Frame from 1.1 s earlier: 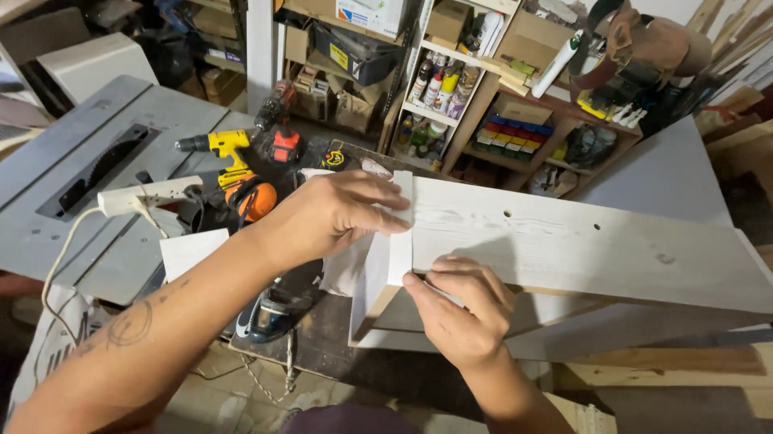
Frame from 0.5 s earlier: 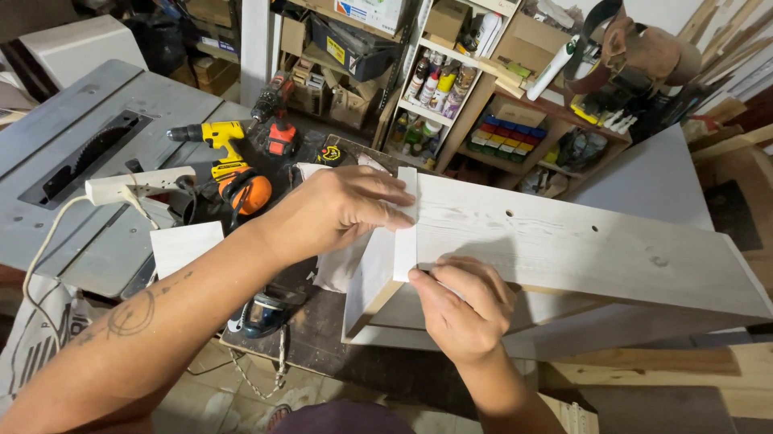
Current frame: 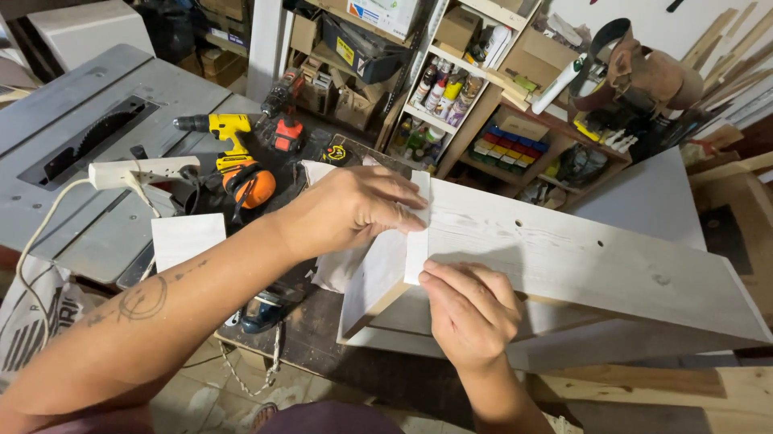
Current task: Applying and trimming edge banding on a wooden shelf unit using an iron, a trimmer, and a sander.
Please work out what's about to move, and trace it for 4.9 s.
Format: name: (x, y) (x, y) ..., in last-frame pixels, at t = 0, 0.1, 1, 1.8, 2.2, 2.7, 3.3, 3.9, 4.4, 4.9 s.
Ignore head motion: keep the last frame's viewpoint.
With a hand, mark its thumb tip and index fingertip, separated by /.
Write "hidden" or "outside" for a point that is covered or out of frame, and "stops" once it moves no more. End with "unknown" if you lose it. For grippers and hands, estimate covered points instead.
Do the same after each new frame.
blue clothes iron: (265, 306) (265, 306) (265, 306) (265, 306) (265, 306) (265, 306) (285, 280) (380, 147) (459, 189) (450, 167)
white edge banding strip: (418, 229) (418, 230) (425, 230) (424, 231) (422, 227) (419, 222) (424, 220) (447, 230) stops
left hand: (407, 224)/(424, 228) (407, 222)/(424, 228) (408, 229)/(423, 222) (414, 235)/(424, 211) (323, 217)/(338, 202) (258, 368)/(241, 329) (273, 318)/(254, 312) (305, 144)/(301, 99) (387, 169)/(360, 129) (396, 151)/(377, 113)
right hand: (430, 268)/(423, 276) (430, 268)/(424, 276) (429, 274)/(424, 279) (456, 253)/(427, 237) (453, 258)/(418, 240) (460, 258)/(439, 246) (445, 265)/(425, 243) (447, 267)/(431, 245) (432, 281)/(432, 245) (434, 279)/(432, 247)

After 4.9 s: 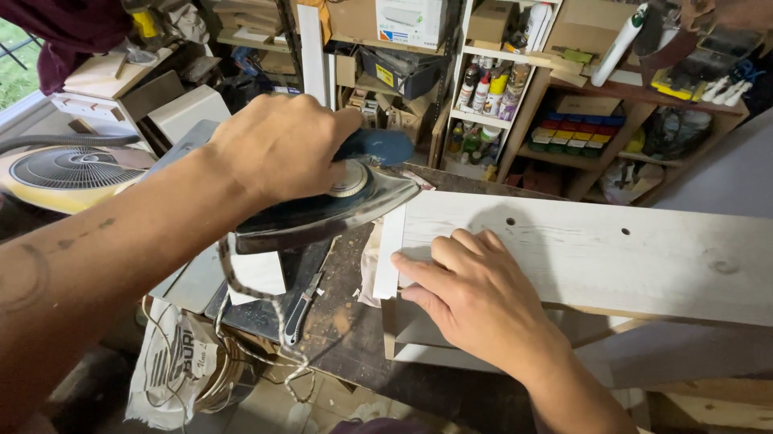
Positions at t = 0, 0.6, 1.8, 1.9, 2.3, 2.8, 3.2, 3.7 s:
blue clothes iron: (324, 188) (321, 158) (347, 169) (348, 157) (305, 211) (301, 235) (288, 293) (260, 252)
left hand: (351, 172)/(331, 141) (338, 131)/(336, 92) (352, 126)/(363, 105) (356, 122)/(355, 104) (304, 163)/(311, 153) (332, 201)/(305, 169) (330, 246)/(303, 204) (295, 209)/(284, 187)
right hand: (406, 290)/(398, 259) (409, 289)/(400, 257) (408, 287)/(399, 255) (408, 288)/(398, 256) (425, 299)/(426, 256) (440, 290)/(455, 246) stops

